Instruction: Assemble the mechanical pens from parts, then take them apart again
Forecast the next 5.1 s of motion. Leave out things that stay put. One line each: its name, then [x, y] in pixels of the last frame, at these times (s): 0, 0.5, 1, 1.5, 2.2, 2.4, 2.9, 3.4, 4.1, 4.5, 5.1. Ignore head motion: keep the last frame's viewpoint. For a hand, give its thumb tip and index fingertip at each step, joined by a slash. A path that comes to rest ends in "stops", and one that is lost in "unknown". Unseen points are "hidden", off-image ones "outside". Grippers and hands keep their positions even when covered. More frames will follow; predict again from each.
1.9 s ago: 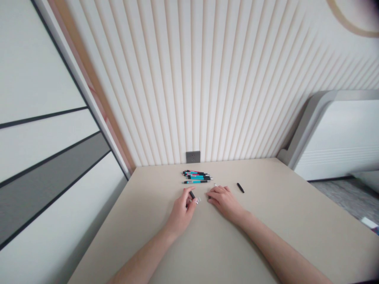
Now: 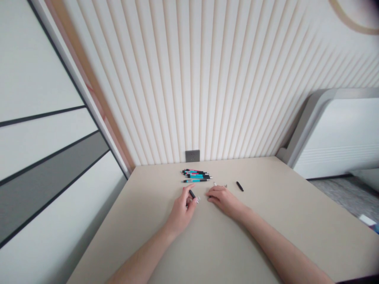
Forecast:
black pen grip section: [192, 194] [192, 194] [193, 195] [197, 197] [200, 200] [201, 201] [201, 202] [200, 197] [197, 192] [197, 193] [201, 200]
silver cone pen tip: hidden hidden [200, 199] [204, 197] hidden hidden hidden [228, 178] [228, 185] stops
left hand: [197, 199]/[195, 186] [197, 199]/[195, 186] [198, 199]/[197, 191] [198, 200]/[199, 199] [198, 199]/[198, 209] [198, 200]/[198, 208] [198, 198]/[197, 211] [198, 197]/[199, 202] [196, 197]/[198, 196] [197, 197]/[198, 198] [200, 200]/[203, 203]
right hand: [209, 199]/[205, 198] [210, 199]/[204, 196] [204, 207]/[201, 199] [208, 199]/[205, 202] [207, 202]/[204, 200] [207, 200]/[204, 202] [208, 203]/[203, 202] [230, 180]/[228, 179] [232, 188]/[224, 178] [230, 185]/[223, 177] [204, 206]/[198, 196]

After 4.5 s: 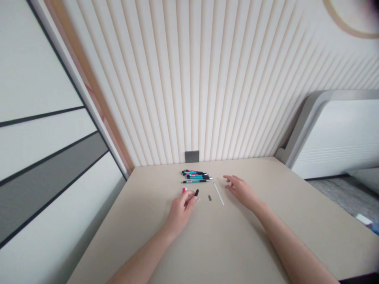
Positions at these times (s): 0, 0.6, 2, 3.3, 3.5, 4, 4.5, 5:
black pen grip section: [197, 193] [201, 200] [240, 186] stops
blue pen barrel: [192, 181] [192, 181] [192, 181] [191, 184] [194, 193] [197, 192] stops
black pen grip section: [203, 181] [203, 181] [203, 181] [202, 182] [203, 193] [209, 191] stops
left hand: [197, 197]/[198, 198] [200, 200]/[202, 203] [196, 204]/[200, 205] [184, 192]/[186, 185] [188, 195]/[190, 190] [189, 195]/[189, 192] [187, 194]/[188, 192] [189, 195]/[189, 195]
right hand: [229, 185]/[223, 177] [204, 206]/[198, 196] [243, 181]/[240, 180] [204, 182]/[203, 183] [208, 192]/[206, 193] [214, 189]/[216, 200] [215, 186]/[218, 201] [216, 186]/[217, 194]

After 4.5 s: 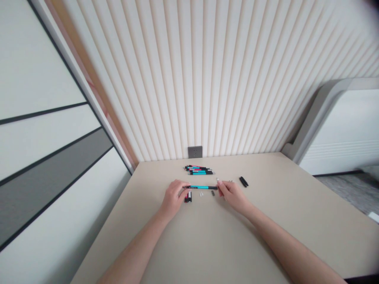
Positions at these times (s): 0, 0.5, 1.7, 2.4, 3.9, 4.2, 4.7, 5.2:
black pen grip section: [213, 188] [214, 185] [212, 182] [211, 179] [213, 187] [213, 186] [214, 188] [212, 190]
silver cone pen tip: hidden hidden [219, 180] [234, 180] stops
right hand: [218, 181]/[221, 196] [219, 181]/[220, 189] [219, 181]/[216, 180] [237, 179]/[232, 174] [217, 185]/[216, 193] [218, 186]/[218, 194] [216, 190]/[212, 190] [215, 191]/[215, 197]

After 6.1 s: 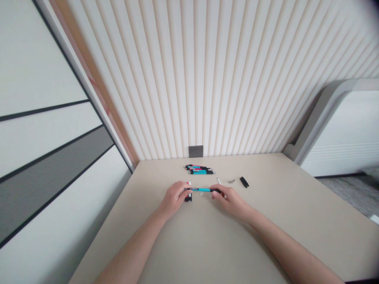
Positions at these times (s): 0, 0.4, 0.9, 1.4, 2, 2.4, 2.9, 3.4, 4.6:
blue pen barrel: [201, 189] [201, 191] [201, 190] [198, 187] [198, 186] [200, 191] [199, 193] [199, 192] [181, 189]
black pen grip section: [215, 191] [217, 192] [217, 191] [218, 194] [221, 194] [217, 199] stops
white ink refill: hidden hidden hidden [209, 190] [213, 192] [209, 195] [204, 199] stops
left hand: [191, 191]/[192, 191] [192, 192]/[192, 192] [190, 189]/[191, 189] [189, 187]/[190, 187] [189, 187]/[190, 187] [192, 190]/[193, 191] [193, 190]/[192, 193] [190, 187]/[191, 191] [184, 199]/[181, 198]
right hand: [213, 195]/[210, 193] [213, 193]/[211, 192] [214, 193]/[209, 192] [213, 196]/[209, 194] [215, 194]/[208, 188] [209, 198]/[204, 197] [208, 200]/[213, 208] stops

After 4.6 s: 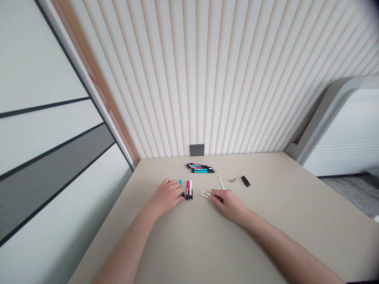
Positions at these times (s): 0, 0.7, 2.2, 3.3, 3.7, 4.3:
left hand: [184, 197]/[181, 196] [182, 192]/[184, 190] [196, 198]/[203, 194] [194, 192]/[199, 189] [196, 194]/[199, 193] [198, 194]/[200, 192]
right hand: [211, 197]/[215, 206] [211, 197]/[214, 206] [211, 197]/[203, 191] [210, 199]/[204, 197] stops

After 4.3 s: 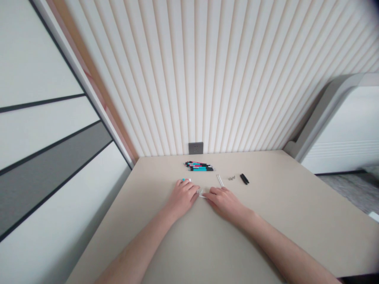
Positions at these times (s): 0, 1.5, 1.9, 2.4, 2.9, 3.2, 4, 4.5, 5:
black pen grip section: hidden hidden hidden hidden hidden hidden [221, 187] [202, 192] [199, 187]
white ink refill: [203, 196] [202, 193] [202, 195] [203, 198] [203, 197] [204, 196] [224, 175] [216, 186] [225, 185]
right hand: [209, 199]/[203, 197] [210, 198]/[202, 193] [211, 198]/[202, 194] [213, 199]/[202, 195] [212, 199]/[202, 196] [215, 198]/[204, 194] [221, 179]/[219, 178] [212, 189]/[208, 190] [224, 179]/[219, 178]

